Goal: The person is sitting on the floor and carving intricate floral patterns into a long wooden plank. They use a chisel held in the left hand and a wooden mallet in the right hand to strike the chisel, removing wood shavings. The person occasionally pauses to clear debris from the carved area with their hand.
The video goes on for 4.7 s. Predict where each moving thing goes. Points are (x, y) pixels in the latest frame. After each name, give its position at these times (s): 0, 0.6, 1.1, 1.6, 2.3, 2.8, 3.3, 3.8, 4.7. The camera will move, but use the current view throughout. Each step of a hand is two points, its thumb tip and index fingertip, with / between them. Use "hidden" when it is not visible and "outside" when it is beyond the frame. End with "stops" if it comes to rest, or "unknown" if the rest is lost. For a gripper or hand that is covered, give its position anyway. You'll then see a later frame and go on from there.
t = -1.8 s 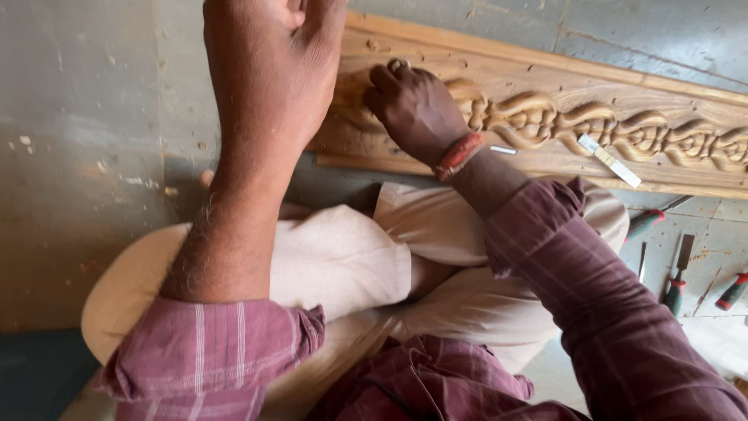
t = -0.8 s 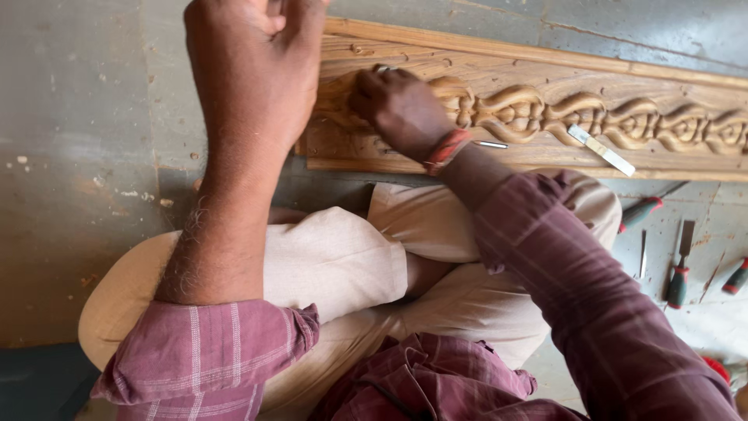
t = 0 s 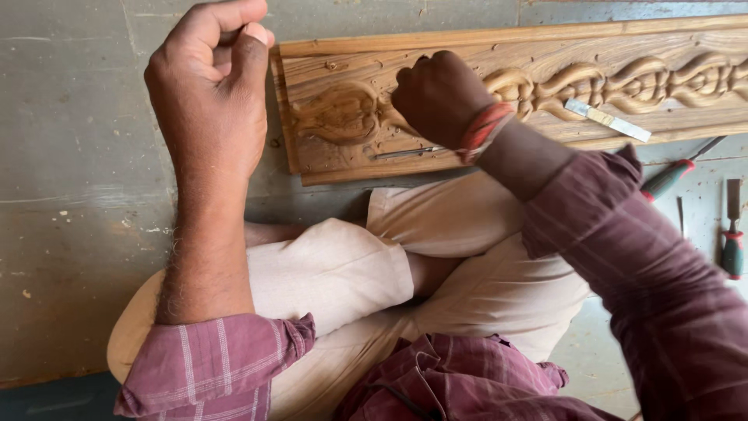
left hand: (261, 25)/(264, 8) (260, 39)/(264, 15) (262, 33)/(266, 11) (266, 26)/(268, 24) (256, 37)/(261, 20) (278, 35)/(283, 14) (273, 31)/(277, 12) (274, 27)/(277, 6) (278, 40)/(280, 22)
right hand: (404, 104)/(414, 105) (343, 96)/(342, 92) (346, 93)/(347, 89) (333, 95)/(333, 90) (360, 89)/(366, 84) (351, 107)/(355, 106) (348, 120)/(346, 109) (343, 120)/(346, 112) (343, 91)/(349, 79)

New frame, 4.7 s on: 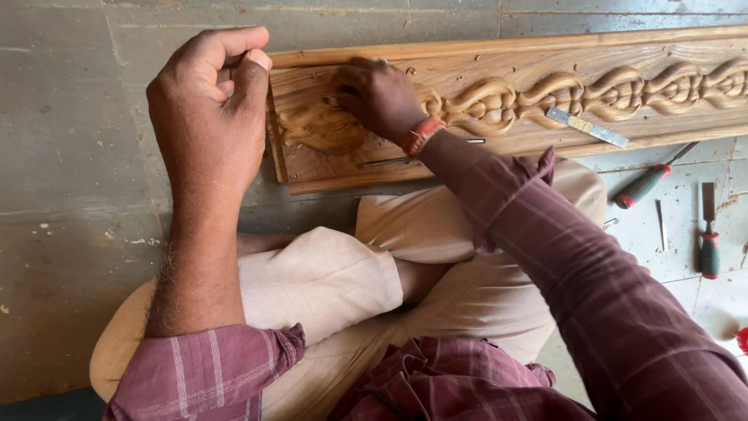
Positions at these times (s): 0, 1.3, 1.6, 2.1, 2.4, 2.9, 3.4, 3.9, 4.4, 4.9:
small folded piece of sandpaper: (331, 101) hidden (335, 92) hidden hidden hidden (396, 120) (335, 102) (311, 123) (331, 110)
left hand: (258, 52)/(259, 34) (240, 43)/(245, 34) (237, 46)/(248, 43) (230, 37)/(233, 30) (219, 39)/(222, 35) (244, 48)/(246, 31) (402, 118)/(395, 77) (346, 112)/(335, 107) (304, 131)/(307, 124) (323, 125)/(327, 120)
right hand: (328, 98)/(335, 86) (319, 109)/(327, 83) (315, 101)/(322, 86) (302, 90)/(307, 90) (313, 84)/(321, 81) (315, 87)/(325, 84) (408, 120)/(399, 116) (499, 116)/(487, 111) (564, 110)/(556, 103) (563, 111)/(555, 107)

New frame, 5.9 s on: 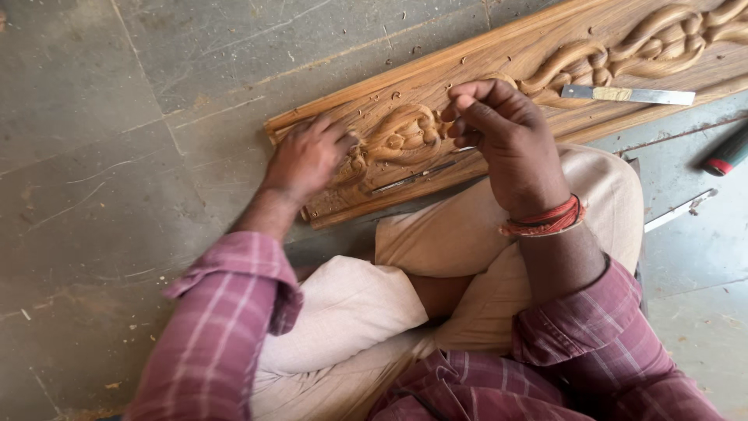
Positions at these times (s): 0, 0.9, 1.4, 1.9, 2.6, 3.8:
small folded piece of sandpaper: (354, 139) (351, 189) (355, 172) (370, 157) (369, 154) (330, 165)
left hand: (342, 157)/(348, 145) (331, 203)/(333, 195) (338, 188)/(345, 179) (352, 180)/(355, 170) (360, 183)/(361, 172) (320, 194)/(318, 172)
right hand: (469, 100)/(460, 100) (459, 95)/(453, 96) (454, 99)/(445, 101) (447, 99)/(441, 101) (439, 101)/(434, 102) (343, 166)/(342, 173)

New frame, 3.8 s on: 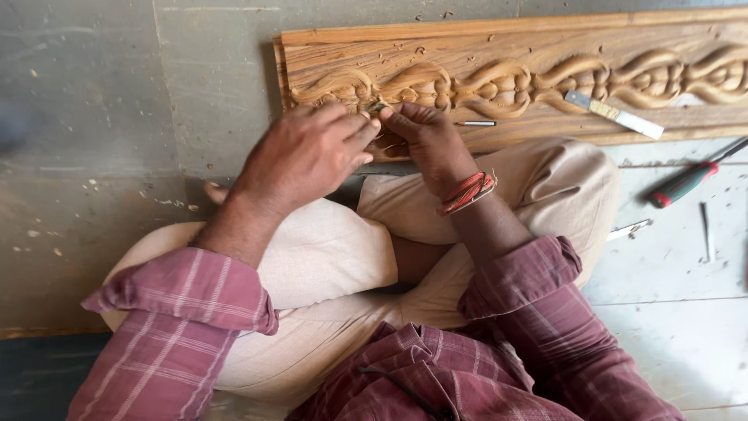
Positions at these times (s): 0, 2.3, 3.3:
left hand: (359, 137)/(366, 111) (200, 22)/(195, 15) (204, 21)/(198, 25)
right hand: (383, 115)/(376, 122) (332, 131)/(327, 115) (310, 118)/(317, 100)

